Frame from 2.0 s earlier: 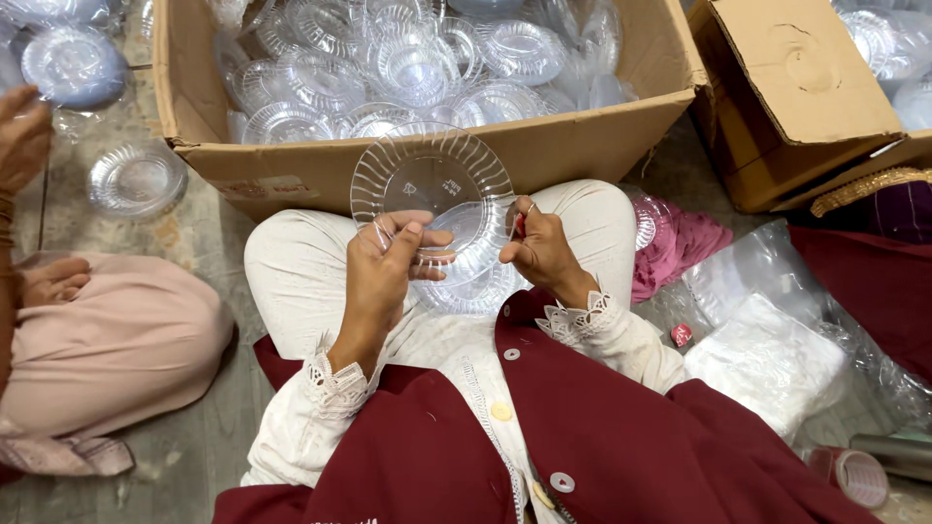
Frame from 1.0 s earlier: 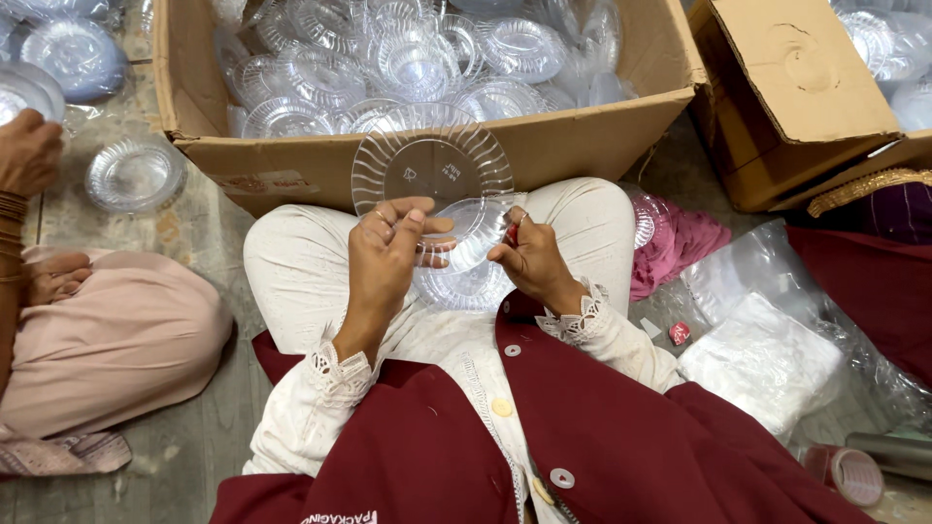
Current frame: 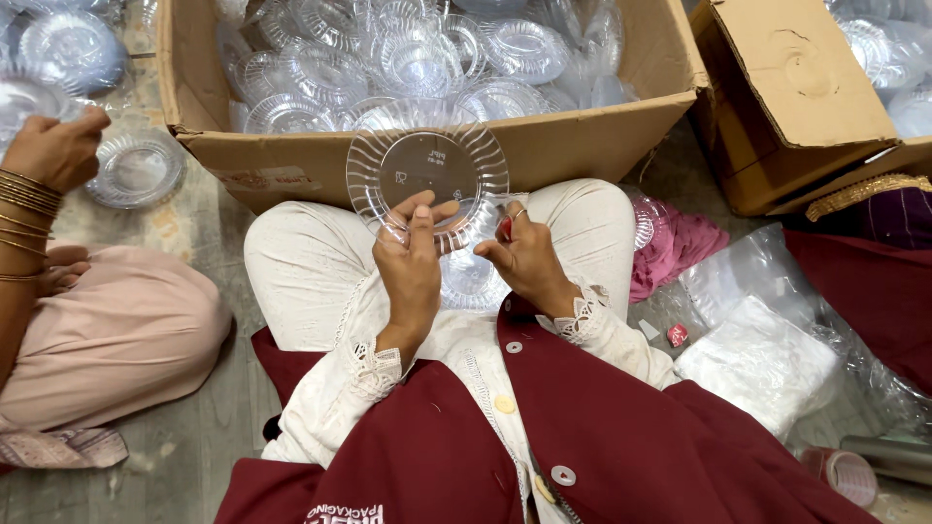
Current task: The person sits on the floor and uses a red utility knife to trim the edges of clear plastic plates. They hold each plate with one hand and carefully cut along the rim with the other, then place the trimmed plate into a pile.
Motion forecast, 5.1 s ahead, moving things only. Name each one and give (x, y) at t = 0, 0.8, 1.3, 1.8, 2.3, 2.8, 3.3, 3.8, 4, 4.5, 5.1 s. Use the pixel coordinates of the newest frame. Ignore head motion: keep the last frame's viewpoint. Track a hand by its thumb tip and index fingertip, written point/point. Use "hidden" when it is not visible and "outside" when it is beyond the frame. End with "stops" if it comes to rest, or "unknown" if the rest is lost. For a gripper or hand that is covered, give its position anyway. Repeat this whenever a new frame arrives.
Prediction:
clear plastic plate: (427, 178) (437, 175) (421, 196) (416, 189) (414, 194) (415, 200) (418, 201) (419, 200) (422, 199) (427, 185) (423, 194)
left hand: (422, 209)/(430, 197) (411, 207)/(443, 208) (410, 222)/(440, 220) (407, 220)/(440, 213) (410, 221)/(438, 213) (409, 230)/(423, 216) (411, 234)/(428, 226) (412, 233)/(430, 225) (417, 230)/(431, 222) (422, 222)/(437, 215) (418, 222)/(433, 220)
right hand: (476, 249)/(506, 229) (475, 248)/(503, 230) (472, 259)/(498, 236) (471, 244)/(492, 235) (459, 249)/(489, 230) (470, 268)/(500, 225) (475, 266)/(498, 234) (473, 261)/(494, 234) (479, 264)/(503, 235) (483, 261)/(512, 234) (474, 256)/(498, 230)

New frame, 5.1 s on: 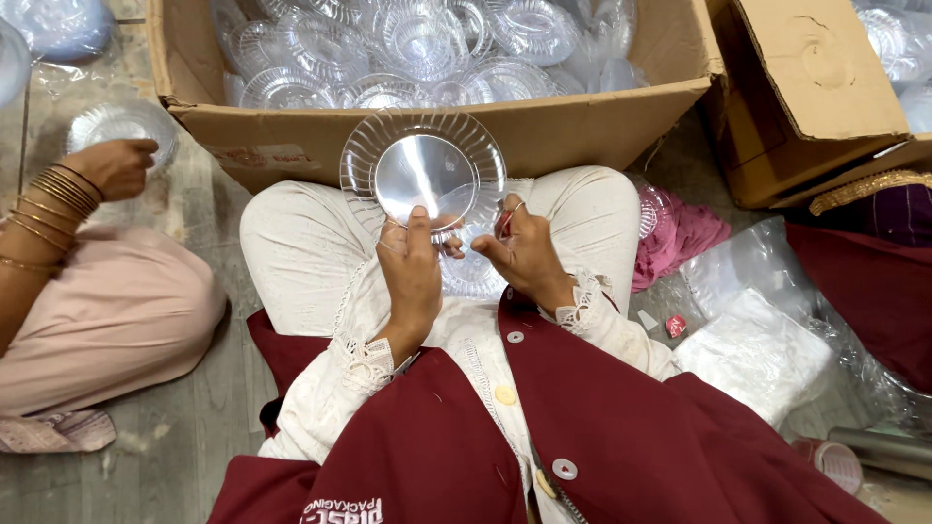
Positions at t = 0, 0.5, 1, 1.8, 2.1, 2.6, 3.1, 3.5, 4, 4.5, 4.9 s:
red utility knife: (504, 223) (495, 220) (494, 217) (522, 213) (516, 216) (519, 212) (536, 203) (538, 215) (530, 217) (555, 206) (705, 211)
clear plastic plate: (422, 178) (413, 176) (409, 175) (420, 173) (425, 175) (423, 174) (450, 162) (440, 172) (443, 176) (474, 190) (649, 180)
left hand: (417, 207)/(432, 205) (413, 206)/(437, 207) (410, 208)/(426, 191) (413, 212)/(430, 203) (417, 216)/(436, 208) (421, 215)/(439, 206) (444, 209)/(455, 197) (425, 214)/(435, 205) (429, 215)/(437, 204) (451, 221)/(445, 207) (469, 224)/(448, 202)
right hand: (474, 244)/(499, 216) (461, 245)/(492, 210) (458, 249)/(495, 220) (490, 240)/(520, 217) (492, 247)/(510, 218) (495, 240)/(517, 217) (515, 195)/(516, 206) (512, 253)/(534, 212) (510, 252)/(522, 224) (535, 203)/(538, 196) (678, 190)/(684, 198)

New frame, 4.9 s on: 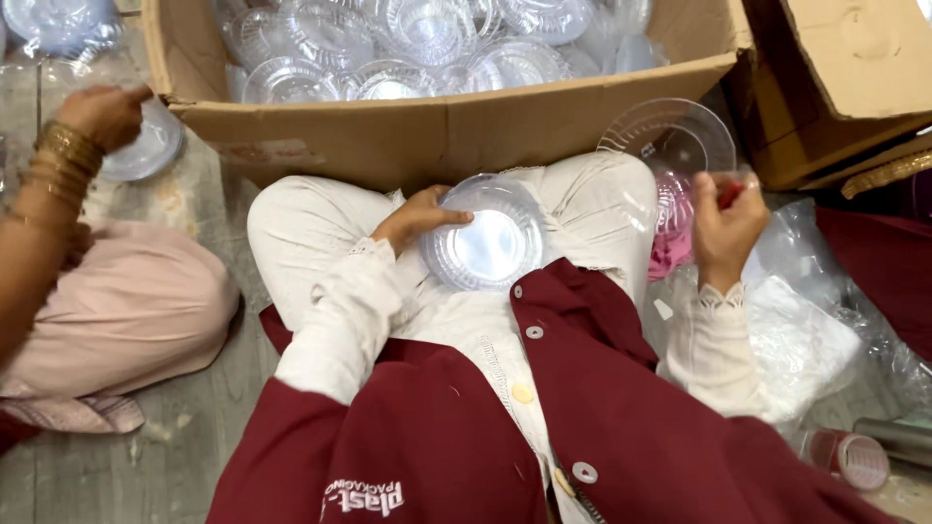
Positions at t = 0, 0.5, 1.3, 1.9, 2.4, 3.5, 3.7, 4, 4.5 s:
red utility knife: (727, 195) (553, 207) (446, 219) (334, 172) (414, 90) (426, 85) stops
clear plastic plate: (667, 163) (659, 196) hidden hidden hidden hidden hidden hidden hidden
thick stack of clear plastic plates: (484, 234) (478, 242) (381, 260) (305, 236) (254, 289) (292, 270) (289, 252) (232, 184) (245, 202)
left hand: (480, 213)/(459, 190) (464, 233)/(457, 206) (314, 311)/(310, 256) (280, 273)/(265, 245) (220, 305)/(237, 282) (264, 292)/(284, 265) (261, 270)/(283, 253) (216, 199)/(193, 218) (220, 199)/(197, 235)
right hand: (698, 173)/(705, 182) (537, 222)/(550, 201) (429, 261)/(413, 199) (316, 227)/(311, 160) (392, 46)/(376, 61) (401, 32)/(400, 44) stops

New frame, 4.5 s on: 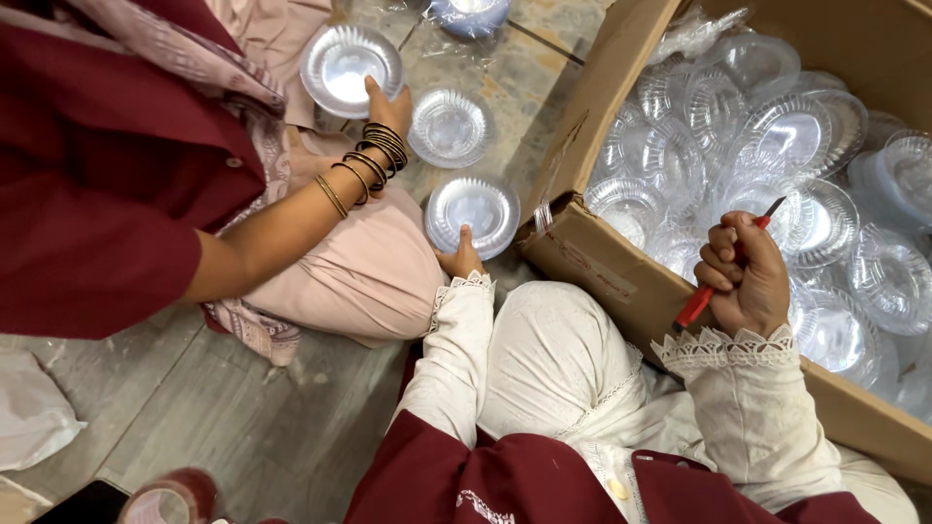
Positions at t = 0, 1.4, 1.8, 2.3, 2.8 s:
red utility knife: (724, 269) (608, 254) (822, 494) outside outside
thick stack of clear plastic plates: (472, 215) (446, 161) (446, 161) hidden hidden
thin stack of clear plastic plates: hidden (507, 224) (763, 427) (845, 509) (809, 474)
left hand: (461, 205)/(417, 213) (487, 289)/(489, 243) (694, 425)/(713, 360) (651, 438)/(653, 414) (659, 429)/(666, 402)
right hand: (743, 220)/(737, 224) (561, 265)/(601, 208) (770, 456)/(795, 432) (840, 511)/(839, 522) outside

